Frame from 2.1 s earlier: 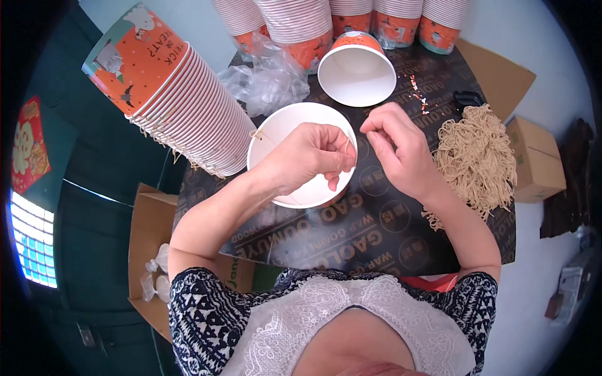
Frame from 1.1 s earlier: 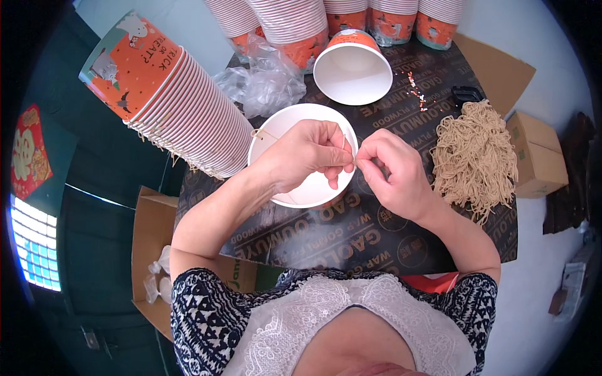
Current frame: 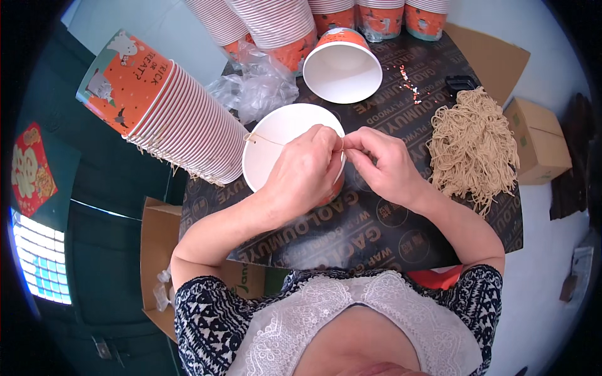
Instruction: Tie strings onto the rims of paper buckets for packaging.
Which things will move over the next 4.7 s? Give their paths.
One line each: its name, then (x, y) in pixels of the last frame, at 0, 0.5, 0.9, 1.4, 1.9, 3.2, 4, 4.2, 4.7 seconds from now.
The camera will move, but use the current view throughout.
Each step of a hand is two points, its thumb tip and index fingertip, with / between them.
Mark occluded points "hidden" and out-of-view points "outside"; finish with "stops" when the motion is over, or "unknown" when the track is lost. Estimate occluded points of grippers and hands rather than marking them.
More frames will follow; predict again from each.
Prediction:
tan twine string: (339, 147) (342, 148) (341, 150) (337, 158) (336, 159) (340, 167) (342, 172) (340, 168) (336, 167)
left hand: (336, 153)/(333, 146) (342, 154)/(335, 147) (336, 155)/(330, 152) (326, 150)/(322, 154) (328, 148)/(323, 152) (330, 166)/(324, 161) (330, 175)/(332, 171) (333, 171)/(332, 167) (328, 164)/(329, 154)
right hand: (352, 151)/(348, 144) (353, 149)/(343, 147) (352, 155)/(350, 156) (358, 170)/(359, 163) (354, 166)/(348, 161) (351, 174)/(355, 168) (348, 166)/(352, 162) (347, 169)/(349, 164) (347, 170)/(346, 165)

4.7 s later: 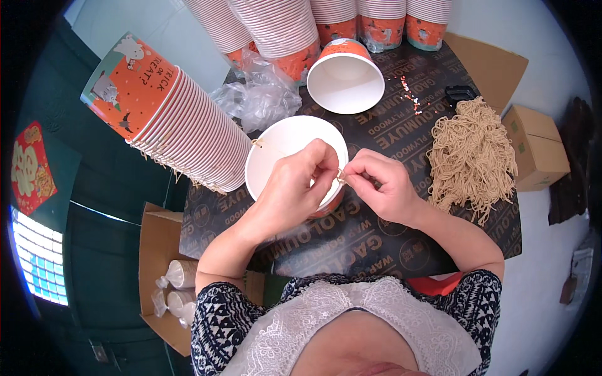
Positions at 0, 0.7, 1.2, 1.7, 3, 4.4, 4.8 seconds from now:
orange Halloween paper bucket: (295, 165) (294, 165) (295, 167) (297, 169) (85, 222) (126, 73) (142, 75)
tan twine string: (340, 177) (343, 172) (356, 156) (355, 149) (130, 194) hidden hidden
left hand: (332, 173)/(332, 164) (339, 182)/(335, 176) (327, 193)/(326, 190) (312, 195)/(315, 191) (70, 237)/(67, 233) (102, 40)/(84, 38) (122, 51)/(107, 52)
right hand: (350, 180)/(349, 175) (348, 175)/(346, 179) (368, 151)/(368, 152) (368, 150)/(368, 152) (384, 196)/(384, 198) (383, 193)/(383, 194) (380, 188)/(380, 189)

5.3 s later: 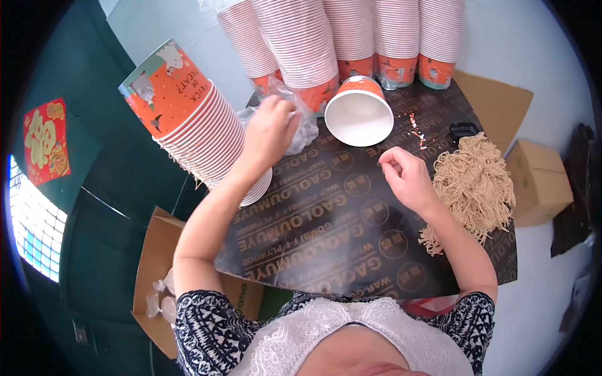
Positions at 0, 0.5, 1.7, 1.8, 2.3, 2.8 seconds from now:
orange Halloween paper bucket: (358, 118) (360, 119) (356, 150) (356, 150) (348, 138) (330, 116)
orange Halloween paper bucket: (360, 84) (360, 84) (347, 109) (346, 108) (348, 96) hidden
left hand: (294, 115)/(289, 108) (338, 103)/(336, 97) (321, 147)/(318, 144) (321, 148)/(318, 145) (314, 142)/(313, 126) (295, 124)/(306, 124)
right hand: (384, 167)/(385, 163) (396, 159)/(398, 148) (390, 168)/(395, 154) (389, 168)/(395, 155) (381, 173)/(385, 150) (390, 161)/(382, 142)

